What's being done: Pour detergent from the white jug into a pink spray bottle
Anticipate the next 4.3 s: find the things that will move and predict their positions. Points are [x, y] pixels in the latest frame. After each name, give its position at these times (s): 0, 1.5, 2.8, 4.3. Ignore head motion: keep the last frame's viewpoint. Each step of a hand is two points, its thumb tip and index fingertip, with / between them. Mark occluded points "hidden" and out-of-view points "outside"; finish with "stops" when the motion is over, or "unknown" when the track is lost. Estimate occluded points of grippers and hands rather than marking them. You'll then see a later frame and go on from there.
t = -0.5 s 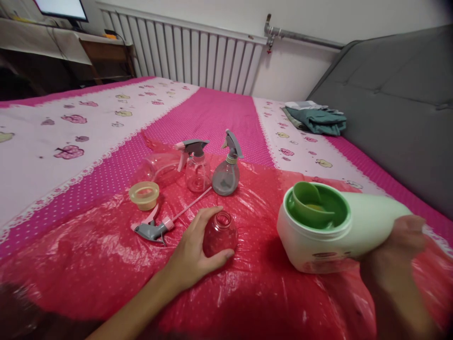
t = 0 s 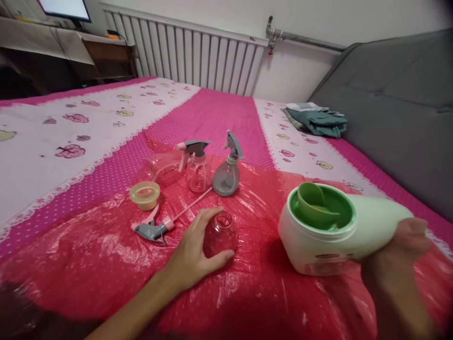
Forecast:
white detergent jug with green spout: [338, 231] [354, 222] [356, 216] [354, 214]
left hand: [229, 247]/[222, 212] [233, 250]/[229, 213] [238, 253]/[232, 214] [239, 253]/[233, 214]
right hand: [404, 211]/[361, 221] [340, 207]/[334, 211] [336, 210]/[323, 190] [331, 207]/[355, 225]

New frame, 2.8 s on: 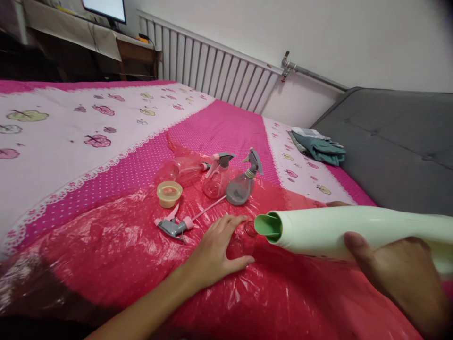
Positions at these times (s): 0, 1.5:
right hand: [346, 228]/[332, 211] [341, 226]/[357, 245]

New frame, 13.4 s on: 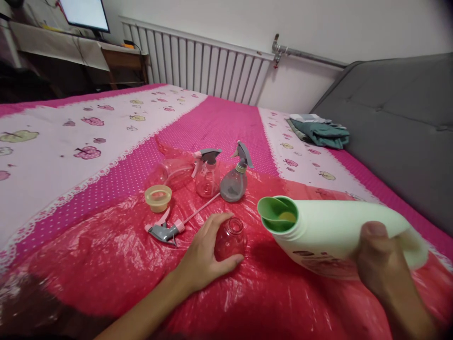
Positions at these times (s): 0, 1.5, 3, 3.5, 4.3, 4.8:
white detergent jug with green spout: [341, 236] [354, 229] [358, 224] [359, 223] stops
right hand: [350, 220]/[342, 227] [334, 225]/[329, 213] [339, 222]/[343, 205] [337, 221]/[339, 204] [339, 220]/[346, 207] [339, 219]/[342, 204]

